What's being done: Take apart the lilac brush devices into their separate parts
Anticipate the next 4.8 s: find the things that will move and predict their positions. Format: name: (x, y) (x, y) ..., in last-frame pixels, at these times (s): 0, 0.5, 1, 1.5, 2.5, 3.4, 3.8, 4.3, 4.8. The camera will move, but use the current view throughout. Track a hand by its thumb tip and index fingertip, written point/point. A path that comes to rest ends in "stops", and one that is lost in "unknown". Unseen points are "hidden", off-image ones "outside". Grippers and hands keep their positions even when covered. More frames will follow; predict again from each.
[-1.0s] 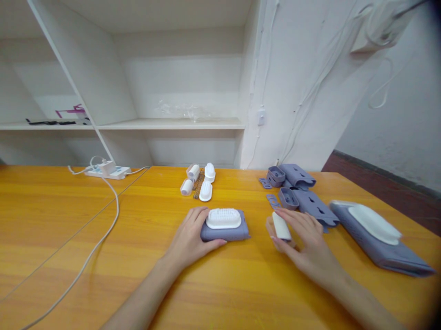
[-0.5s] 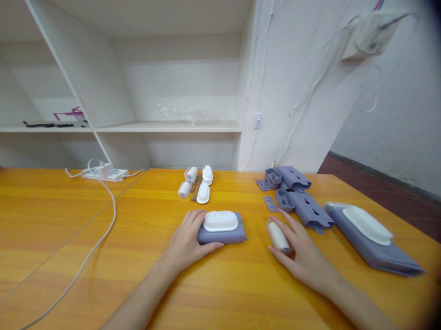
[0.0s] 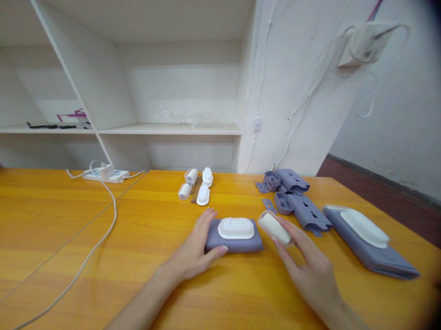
lilac housing with two keyhole slots: (239, 240) (241, 241) (241, 241) (241, 241) (241, 241) (251, 250) (246, 248) (245, 247) (248, 243)
white roller in a clear cover: (275, 228) (274, 232) (238, 273) (218, 283) (184, 186) (184, 190) stops
white oval brush head: (236, 228) (237, 228) (237, 228) (237, 228) (237, 228) (249, 240) (245, 240) stops
lilac end cap: (212, 237) (213, 236) (213, 236) (213, 236) (213, 236) (232, 261) (230, 258) (229, 255) (231, 259)
left hand: (218, 242)/(214, 211) (189, 203)/(186, 193) (214, 257)/(219, 233) (220, 306)/(229, 287) (188, 189)/(181, 182) (239, 268)/(228, 224) (241, 268)/(225, 224) (238, 263)/(223, 221) (240, 260)/(231, 223)
right hand: (280, 243)/(280, 223) (280, 246)/(278, 227) (247, 295)/(245, 279) unknown

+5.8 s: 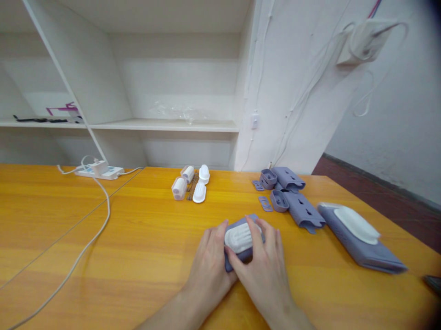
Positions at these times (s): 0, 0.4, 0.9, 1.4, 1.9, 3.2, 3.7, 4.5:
lilac housing with two keyhole slots: (243, 239) (245, 236) (244, 241) (243, 262) (245, 264) (239, 251) (239, 251) (239, 239)
white oval brush head: (240, 237) (242, 239) (240, 238) (238, 247) (242, 253) (201, 187) (205, 189) (213, 192)
lilac end cap: (229, 261) (227, 259) (225, 256) (210, 269) (209, 269) (208, 249) (208, 248) (211, 244)
left hand: (233, 258)/(228, 223) (230, 255)/(232, 224) (233, 261)/(225, 222) (234, 275)/(238, 242) (236, 277)/(244, 245) (207, 185)/(199, 178) (209, 185)/(199, 178) (225, 264)/(219, 222)
right hand: (232, 244)/(246, 218) (236, 246)/(248, 221) (237, 253)/(245, 223) (241, 279)/(242, 227) (240, 281)/(243, 228) (240, 272)/(244, 222) (240, 273)/(243, 223) (243, 250)/(253, 218)

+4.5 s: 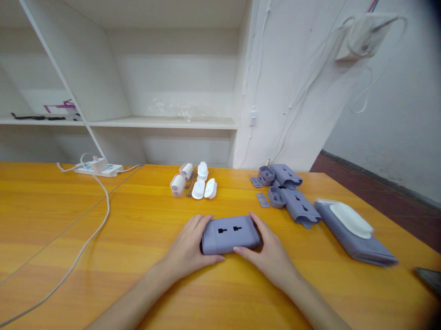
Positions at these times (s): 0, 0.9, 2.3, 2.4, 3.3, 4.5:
lilac housing with two keyhole slots: (235, 234) (236, 237) (235, 237) (235, 237) (237, 232) (217, 218)
white oval brush head: (211, 189) (208, 186) (198, 181) stops
lilac end cap: (208, 238) (207, 240) (205, 239) (205, 240) (209, 240) (236, 244)
left hand: (221, 258)/(216, 217) (207, 189)/(209, 183) (202, 188)/(194, 187) (201, 187)/(193, 186) (220, 231)/(217, 221) (227, 232)/(217, 215)
right hand: (239, 245)/(250, 214) (239, 251)/(247, 214) (239, 250)/(247, 214) (239, 249)/(246, 214) (243, 241)/(251, 211) (232, 248)/(229, 232)

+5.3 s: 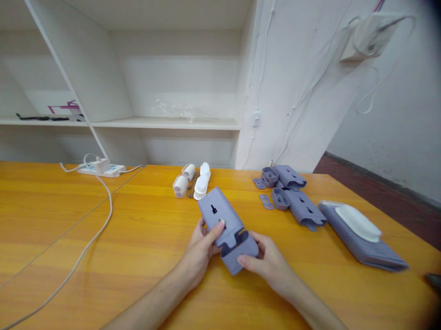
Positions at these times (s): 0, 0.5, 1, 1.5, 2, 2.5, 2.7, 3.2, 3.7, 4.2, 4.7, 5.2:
lilac housing with two keyhole slots: (220, 217) (193, 200) (207, 213) (209, 223) (203, 219) (200, 218) stops
lilac end cap: (240, 254) (253, 245) (277, 221) (262, 224) (270, 230) (274, 244) (274, 238) (272, 233) (304, 257) (237, 214) (238, 224) (238, 224)
small slotted lilac plate: hidden hidden (276, 172) (255, 176) (230, 198) (233, 302) (222, 265) (220, 263) (218, 262) (235, 266) (237, 255) (247, 218)
metal coil spring: hidden (227, 226) (277, 192) (259, 197) (247, 210) (248, 268) (244, 243) (247, 248) (249, 247) (250, 238) (242, 266) (242, 266)
left hand: (223, 221)/(218, 214) (198, 206)/(194, 203) (202, 208)/(204, 213) (205, 217)/(204, 216) (196, 212)/(193, 208) (223, 262)/(232, 248) (227, 263)/(240, 261) (229, 265)/(243, 249) (221, 232)/(221, 223) (232, 241)/(228, 238) (231, 237)/(223, 237) (230, 241)/(228, 241)
right hand: (236, 260)/(232, 246) (255, 245)/(251, 225) (277, 221)/(286, 212) (258, 227)/(271, 218) (276, 221)/(270, 209) (271, 225)/(254, 223) (271, 221)/(257, 219) (259, 238)/(242, 244) (245, 245)/(243, 243) (240, 243)/(247, 255) (240, 251)/(242, 254) (254, 236)/(247, 220)

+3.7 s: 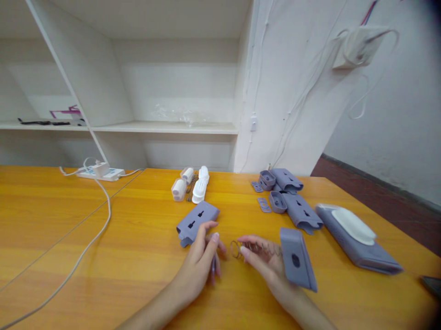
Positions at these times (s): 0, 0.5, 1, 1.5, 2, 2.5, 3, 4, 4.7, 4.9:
lilac end cap: (298, 259) (234, 218) (235, 227) (235, 227) (235, 227) (235, 223) (241, 248) (262, 233) (260, 231) (257, 230)
small slotted lilac plate: (214, 265) (232, 269) (233, 258) (243, 222) (261, 199) (263, 204) stops
metal coil spring: (245, 250) (246, 241) (238, 269) (238, 269) (240, 264) (240, 263) (223, 249) (185, 186) (187, 193) (187, 195)
left hand: (218, 235)/(218, 226) (228, 244)/(225, 241) (228, 240)/(221, 240) (227, 245)/(224, 245) (246, 294)/(246, 275) (246, 300)/(244, 276) (214, 251)/(223, 237) (192, 194)/(190, 189) (207, 183)/(204, 180) (222, 221)/(219, 208)
right hand: (241, 248)/(239, 246) (237, 247)/(244, 258) (236, 254)/(238, 257) (251, 239)/(244, 223) (259, 205)/(263, 207) (237, 219)/(239, 211) (236, 250)/(242, 246) (266, 222)/(264, 221) (262, 224)/(262, 215) (257, 228)/(261, 212)

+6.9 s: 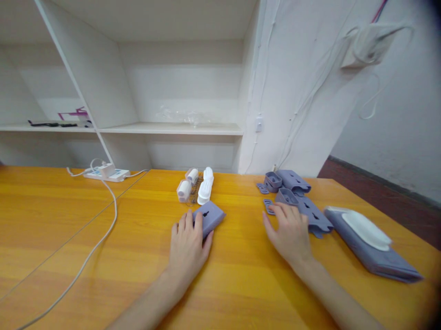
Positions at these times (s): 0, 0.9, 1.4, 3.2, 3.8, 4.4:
lilac housing with two keyhole slots: (205, 221) (323, 193) (313, 205) stops
assembled lilac brush device: (371, 242) (371, 242) (371, 242) (272, 266) (235, 244) (226, 250)
left hand: (211, 232)/(203, 216) (241, 271)/(233, 238) (242, 273)/(235, 240) (252, 309)/(243, 241) (258, 315)/(272, 288) (237, 279)/(224, 228)
right hand: (267, 214)/(269, 210) (314, 198)/(330, 187) (306, 207)/(317, 199) (295, 283)/(285, 247) (254, 252)/(246, 226) (244, 272)/(243, 232)

